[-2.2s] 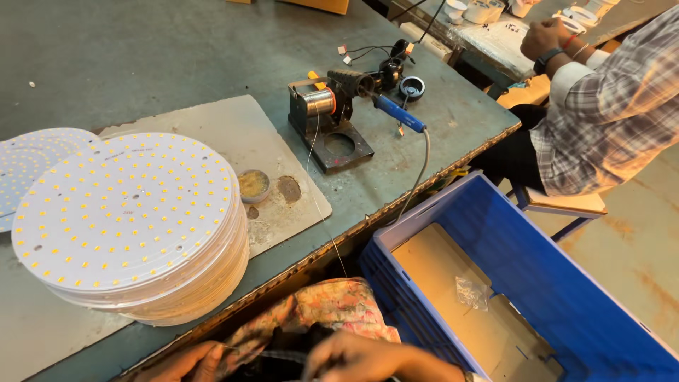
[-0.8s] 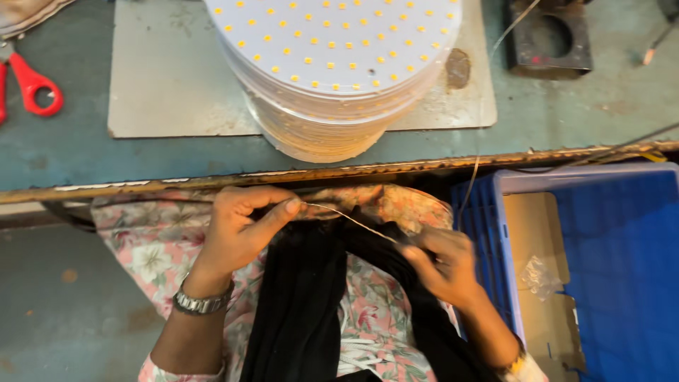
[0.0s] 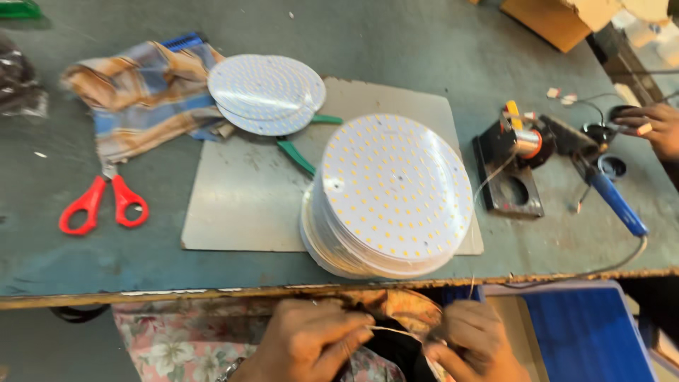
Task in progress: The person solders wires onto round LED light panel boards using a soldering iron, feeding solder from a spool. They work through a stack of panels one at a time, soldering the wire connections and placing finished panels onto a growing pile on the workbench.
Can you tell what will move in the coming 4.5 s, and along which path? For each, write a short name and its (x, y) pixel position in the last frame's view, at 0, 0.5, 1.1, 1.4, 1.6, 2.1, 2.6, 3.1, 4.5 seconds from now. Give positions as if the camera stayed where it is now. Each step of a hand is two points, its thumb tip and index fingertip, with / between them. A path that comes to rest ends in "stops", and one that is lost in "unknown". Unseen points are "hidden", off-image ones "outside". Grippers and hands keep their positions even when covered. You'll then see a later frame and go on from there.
blue soldering iron: (609, 195) (609, 195) (609, 195) (609, 195) (609, 195) (609, 195) (609, 195) (609, 195) (592, 116)
length of solder wire: (395, 331) (398, 333) (427, 296) (444, 275) (430, 261) (379, 278) (401, 255) (312, 184) (306, 197)
left hand: (369, 341)/(368, 325) outside/(287, 376) (362, 352)/(322, 347) (369, 317)/(353, 307) (362, 266)/(360, 245) (349, 290)/(345, 282) (324, 263)/(322, 241) (326, 199)/(328, 184) (242, 215)/(228, 202)
right hand: (435, 351)/(450, 341) (443, 331)/(435, 308) (532, 306)/(508, 300) (479, 265)/(483, 246) (497, 272)/(514, 270) (473, 224)/(489, 205) (504, 251)/(494, 269) (589, 211)/(587, 206) (590, 108)/(590, 121)

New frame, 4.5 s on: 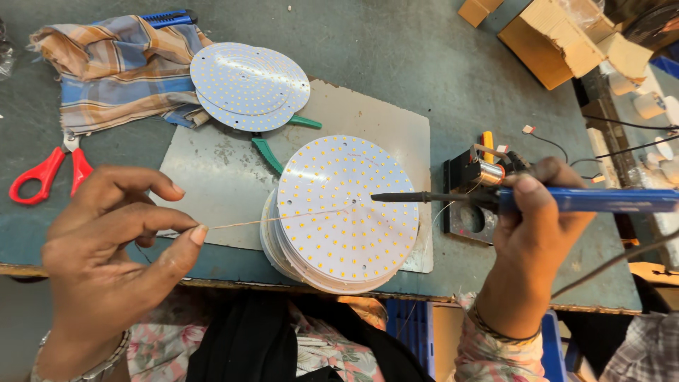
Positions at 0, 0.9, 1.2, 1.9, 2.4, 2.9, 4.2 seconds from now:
blue soldering iron: (520, 199) (503, 172) (504, 172) (516, 177) (502, 172) (495, 172) (540, 215)
length of solder wire: (265, 220) (273, 209) (273, 209) (278, 206) (276, 202) (279, 198) (188, 205)
round LED panel: (348, 207) (348, 207) (348, 207) (348, 207) (348, 207) (348, 207) (239, 82)
left hand: (199, 231)/(187, 218) (211, 218)/(201, 206) (212, 219)/(202, 207) (221, 213)/(210, 202) (217, 210)/(207, 200) (225, 208)/(213, 198) (161, 86)/(165, 85)
right hand: (530, 181)/(530, 191) (496, 152)/(499, 168) (500, 153)/(499, 165) (516, 159)/(515, 173) (499, 152)/(503, 160) (486, 154)/(491, 166) (568, 210)/(546, 227)

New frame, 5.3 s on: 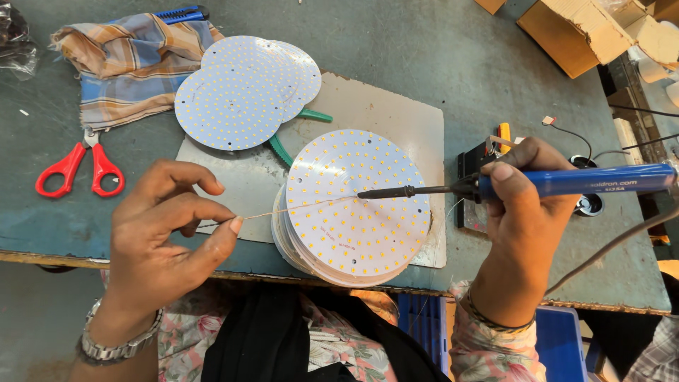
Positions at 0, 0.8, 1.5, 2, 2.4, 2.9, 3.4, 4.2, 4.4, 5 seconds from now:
blue soldering iron: (507, 186) (500, 191) (519, 192) (513, 192) (513, 193) (536, 200) (552, 201) (535, 195) (513, 190) (502, 195)
length of solder wire: (289, 209) (290, 209) (298, 210) (302, 210) (306, 212) (311, 217) (220, 247) (285, 211) (300, 203) (302, 202)
round LED panel: (359, 202) (359, 202) (359, 202) (359, 202) (359, 202) (359, 202) (304, 202) (207, 105) stops
left hand: (236, 222)/(226, 216) (240, 221)/(230, 215) (252, 222)/(243, 215) (256, 224)/(248, 216) (264, 221)/(253, 213) (259, 220)/(260, 217) (194, 194)/(206, 193) (240, 198)/(233, 195) (254, 206)/(245, 199) (260, 204)/(248, 200)
right hand: (504, 169)/(505, 177) (486, 175)/(488, 187) (517, 174)/(525, 184) (507, 174)/(509, 189) (506, 176)/(508, 188) (555, 179)/(553, 183) (583, 186)/(578, 189) (548, 178)/(544, 186) (523, 170)/(520, 182) (502, 177)/(501, 191)

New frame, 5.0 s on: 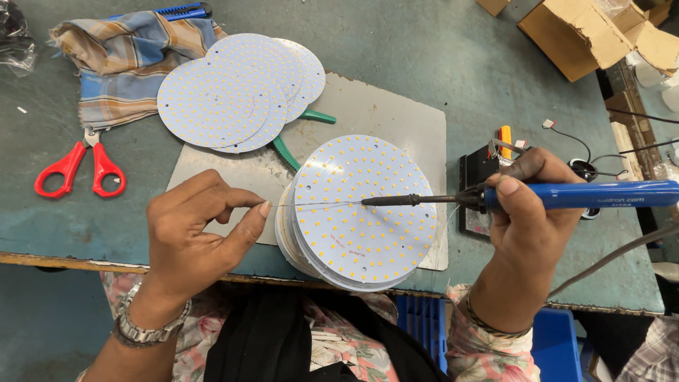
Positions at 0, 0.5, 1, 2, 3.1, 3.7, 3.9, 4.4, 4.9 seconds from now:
blue soldering iron: (511, 197) (512, 196) (522, 198) (511, 190) (524, 198) (529, 201) (541, 202) (573, 206) (548, 207)
length of solder wire: (310, 204) (315, 203) (317, 197) (307, 192) (328, 207) (319, 196) (303, 185) (220, 223) (234, 216)
round LED panel: (365, 208) (365, 208) (365, 208) (365, 208) (365, 208) (365, 208) (365, 208) (283, 148) (223, 105)
left hand: (267, 205)/(255, 201) (276, 207)/(265, 201) (275, 201)/(264, 196) (267, 196)/(255, 190) (294, 212)/(284, 202) (276, 201)/(264, 196) (256, 198)/(257, 193) (166, 156)/(173, 161) (260, 142)/(258, 144)
right hand: (512, 180)/(511, 193) (507, 179)/(511, 191) (521, 179)/(525, 189) (504, 173)/(506, 183) (519, 180)/(524, 188) (528, 181)/(530, 188) (553, 183)/(552, 186) (596, 192)/(577, 203) (562, 189)/(553, 201)

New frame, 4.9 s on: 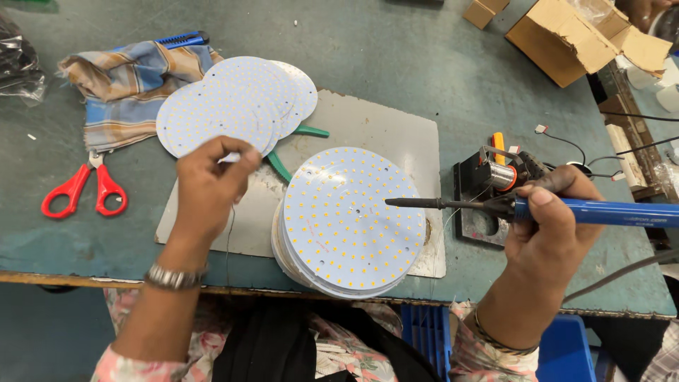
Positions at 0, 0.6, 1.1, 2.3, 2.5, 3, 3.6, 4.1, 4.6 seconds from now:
blue soldering iron: (535, 210) (496, 200) (491, 199) (452, 191) (447, 190) (516, 210) (529, 223) (516, 219) (534, 221)
length of solder wire: (230, 228) (315, 210) (314, 212) (327, 199) (339, 194) (335, 217) (331, 228) (329, 228) (320, 223)
round LED panel: (354, 218) (354, 218) (354, 218) (354, 218) (354, 218) (364, 217) (360, 221) (359, 220) (219, 115)
left hand: (255, 156)/(254, 158) (278, 217)/(271, 208) (279, 221)/(271, 212) (295, 204)/(285, 198) (297, 204)/(300, 193) (297, 223)/(301, 210) (291, 237)/(285, 230) (292, 240)/(284, 232) (283, 231)/(275, 225)
right hand: (546, 191)/(539, 204) (491, 185)/(490, 195) (482, 184)/(486, 198) unknown

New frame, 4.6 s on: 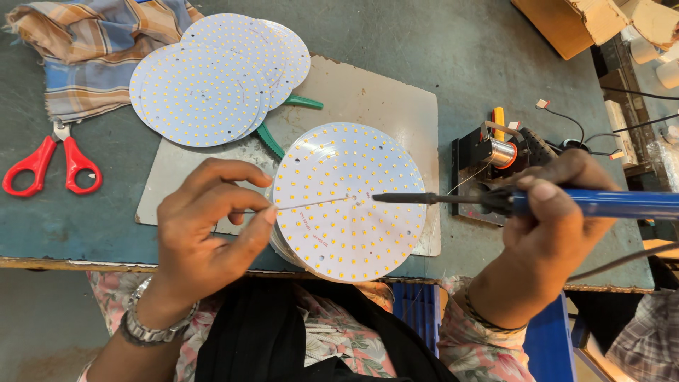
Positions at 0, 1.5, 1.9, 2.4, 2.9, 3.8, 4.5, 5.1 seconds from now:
blue soldering iron: (530, 203) (522, 190) (509, 180) (503, 175) (499, 148) (517, 159) (519, 164) (504, 171)
length of solder wire: (310, 204) hidden (324, 195) (327, 195) (327, 195) (327, 194) (328, 194) (328, 202)
left hand: (270, 212)/(262, 207) (229, 146)/(226, 150) (292, 203)/(282, 197) (296, 204)/(285, 199) (296, 205)/(285, 200) (300, 204)/(288, 202) (300, 205)/(289, 202) (299, 212)/(289, 209)
right hand: (544, 187)/(537, 191) (534, 173)/(527, 185) (511, 161)/(512, 172) (502, 160)/(505, 167) (493, 133)/(493, 143) (515, 143)/(515, 152) (517, 145)/(517, 153) (501, 158)/(501, 165)

